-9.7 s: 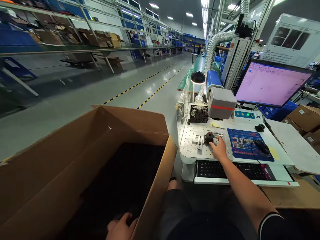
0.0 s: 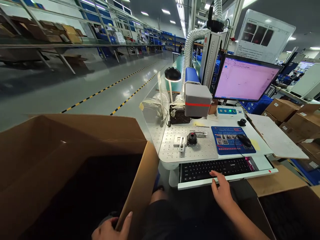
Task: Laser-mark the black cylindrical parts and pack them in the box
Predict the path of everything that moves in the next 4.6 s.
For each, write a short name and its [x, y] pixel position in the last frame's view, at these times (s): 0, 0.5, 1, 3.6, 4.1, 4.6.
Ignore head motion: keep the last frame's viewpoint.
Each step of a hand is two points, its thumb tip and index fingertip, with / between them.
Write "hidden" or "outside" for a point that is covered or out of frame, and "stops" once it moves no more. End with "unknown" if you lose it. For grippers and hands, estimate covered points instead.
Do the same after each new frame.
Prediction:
black cylindrical part: [192, 139] [192, 139] [192, 139] outside outside hidden
black cylindrical part: hidden [111, 222] [109, 225] hidden hidden [179, 213]
right hand: [215, 180]/[211, 173] [211, 186]/[205, 174] [211, 181]/[205, 170] outside outside [248, 210]/[249, 193]

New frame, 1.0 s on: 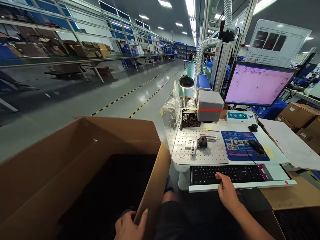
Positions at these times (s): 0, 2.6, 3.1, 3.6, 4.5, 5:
black cylindrical part: [202, 142] outside outside hidden hidden hidden
black cylindrical part: [130, 215] hidden hidden [191, 212] [214, 154] [203, 141]
right hand: [221, 185]/[216, 173] outside outside [261, 219]/[262, 201] [211, 158]/[215, 148] [204, 145]/[205, 136]

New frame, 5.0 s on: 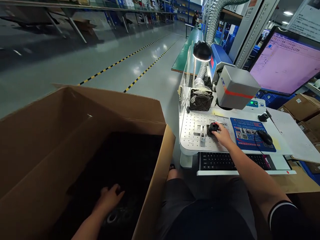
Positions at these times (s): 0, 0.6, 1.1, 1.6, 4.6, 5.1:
black cylindrical part: [214, 128] [213, 129] [214, 128] [215, 129] outside hidden
black cylindrical part: hidden hidden [112, 221] [125, 215] hidden hidden
right hand: [213, 132]/[214, 122] [212, 132]/[219, 122] [213, 132]/[219, 124] [232, 171]/[229, 158] outside outside

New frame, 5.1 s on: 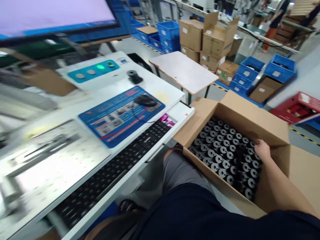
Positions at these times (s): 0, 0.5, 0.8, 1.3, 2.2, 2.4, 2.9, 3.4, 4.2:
black cylindrical part: hidden outside outside outside [9, 190] [1, 189] outside [5, 189] outside
right hand: [258, 146]/[257, 141] outside outside outside [26, 189]/[8, 172] [23, 190]/[5, 171] [14, 194]/[14, 172] [23, 192]/[24, 173] [101, 212]/[89, 207]

